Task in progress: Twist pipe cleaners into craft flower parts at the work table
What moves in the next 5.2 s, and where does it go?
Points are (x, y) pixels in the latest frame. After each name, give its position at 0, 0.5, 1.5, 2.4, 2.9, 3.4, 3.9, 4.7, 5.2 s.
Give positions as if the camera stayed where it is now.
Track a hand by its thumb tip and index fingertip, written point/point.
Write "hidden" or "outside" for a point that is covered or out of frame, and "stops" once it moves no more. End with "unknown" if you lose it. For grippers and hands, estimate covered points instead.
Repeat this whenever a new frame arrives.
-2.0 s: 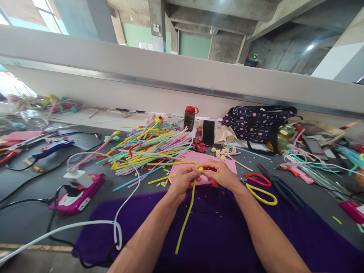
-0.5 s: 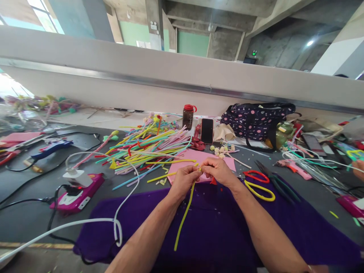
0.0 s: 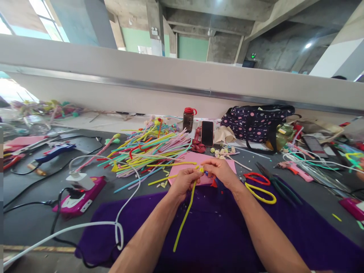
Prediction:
yellow pipe cleaner with coiled tip: (189, 206) (193, 170) hidden hidden hidden hidden hidden hidden hidden
bunch of yellow pipe cleaners: (177, 164) (177, 164) (183, 166) (190, 172) (189, 174) (186, 171) (186, 178) (184, 175) (184, 175)
left hand: (203, 173)/(201, 177) (188, 171)/(188, 172) (181, 166)/(179, 167) (194, 171)/(193, 160) (188, 178)/(189, 173) (183, 174)/(186, 170) (184, 171)/(184, 172) (176, 170)/(174, 171) (180, 171)/(180, 171)
right hand: (205, 166)/(202, 168) (210, 161)/(208, 160) (209, 163)/(206, 160) (206, 166)/(203, 163) (206, 166)/(203, 163) (206, 166)/(203, 164) (202, 170)/(199, 170) (201, 173)/(198, 174) (199, 177)/(195, 177)

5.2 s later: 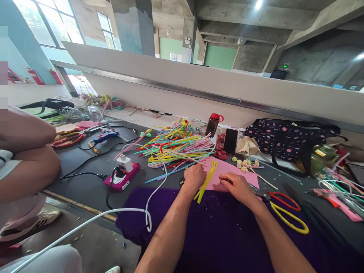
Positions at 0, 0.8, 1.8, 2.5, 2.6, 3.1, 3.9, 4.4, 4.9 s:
right hand: (223, 181)/(218, 181) (218, 173)/(213, 174) (205, 149)/(202, 148) (204, 148)/(203, 148) (204, 151)/(203, 150) (203, 149)/(202, 149) (198, 154)/(197, 152) (200, 148)/(198, 149) (199, 145)/(200, 145)

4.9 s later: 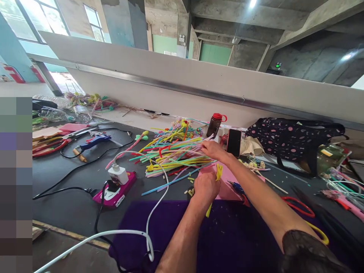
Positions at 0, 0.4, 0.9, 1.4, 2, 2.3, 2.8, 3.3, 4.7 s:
bunch of lilac pipe cleaners: (191, 149) (191, 150) (190, 149) (192, 145) (216, 129) (200, 149) (193, 149) (197, 131) (209, 127)
mint green pipe cleaner: hidden hidden (188, 179) (188, 179) (188, 179) (188, 179) (188, 179) (188, 185) (198, 222)
left hand: (217, 182)/(215, 180) (218, 181)/(215, 180) (217, 181)/(215, 181) (215, 181)/(214, 180) (216, 179)/(215, 177) (220, 165)/(217, 164) (209, 158)/(211, 162) (207, 157)/(206, 161) (209, 172)/(208, 175)
right hand: (203, 148)/(203, 147) (208, 155)/(204, 154) (206, 143)/(206, 144) (214, 138)/(212, 138) (235, 142)/(235, 148) (220, 154)/(222, 159) (214, 151)/(213, 154) (213, 152)/(213, 157) (224, 148)/(223, 152)

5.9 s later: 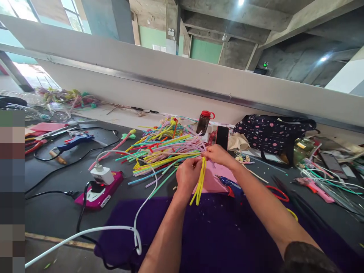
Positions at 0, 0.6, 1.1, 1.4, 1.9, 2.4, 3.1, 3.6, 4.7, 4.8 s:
bunch of lilac pipe cleaners: (185, 144) (183, 153) (193, 156) (194, 159) (191, 150) (195, 155) (197, 158) stops
left hand: (201, 162)/(202, 163) (205, 163)/(207, 165) (217, 173)/(217, 176) (218, 174)/(217, 179) (215, 173)/(215, 174) (216, 173)/(217, 171) (225, 178)/(225, 178) (219, 172)/(219, 174) stops
right hand: (202, 154)/(205, 160) (215, 184)/(215, 191) (218, 182)/(215, 189) (218, 182)/(215, 189) (225, 176)/(220, 181) (254, 164)/(241, 157) (241, 167)/(230, 158) (229, 172)/(221, 171) (231, 170)/(223, 166) (227, 173)/(220, 171)

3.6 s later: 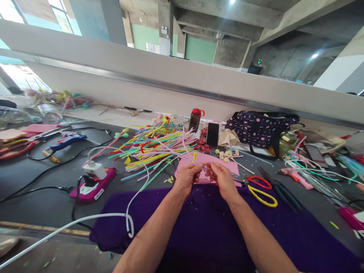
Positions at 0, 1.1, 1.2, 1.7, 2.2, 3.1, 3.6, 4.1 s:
bunch of lilac pipe cleaners: (182, 152) (183, 154) (183, 155) (183, 154) (190, 153) (201, 166) (194, 152) (171, 182)
left hand: (204, 165)/(205, 167) (207, 166)/(207, 170) (206, 165)/(206, 169) (206, 166)/(206, 168) (206, 164)/(204, 169) (170, 149)/(168, 146) (210, 173)/(216, 168) (210, 170)/(210, 173)
right hand: (213, 164)/(207, 164) (214, 162)/(208, 159) (211, 165)/(206, 164) (207, 170)/(206, 177) (208, 170)/(204, 175) (228, 169)/(226, 175) (215, 172)/(215, 178) (221, 164)/(217, 159)

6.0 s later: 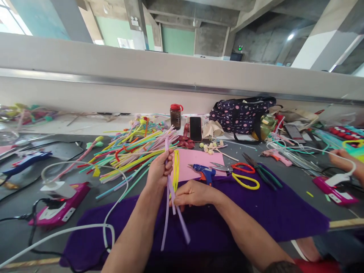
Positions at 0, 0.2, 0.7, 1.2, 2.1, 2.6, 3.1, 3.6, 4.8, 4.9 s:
bunch of lilac pipe cleaners: (171, 190) (176, 196) (181, 203) (180, 204) (179, 210) (180, 209) (188, 193) (198, 194) (197, 202) (194, 206)
left hand: (172, 153)/(174, 153) (179, 159)/(181, 158) (191, 165)/(195, 167) (194, 166)/(199, 168) (197, 168)/(195, 180) (198, 170)/(202, 175) (200, 173)/(207, 178) (202, 174)/(207, 178) (201, 175)/(207, 181) (201, 174)/(205, 178)
right hand: (176, 203)/(174, 210) (182, 187)/(184, 196) (201, 156)/(197, 148) (201, 157)/(195, 151) (195, 160)/(192, 163) (200, 158)/(196, 160) (211, 151)/(208, 152) (206, 155)/(203, 158) (202, 159)/(200, 163) (200, 161)/(198, 165)

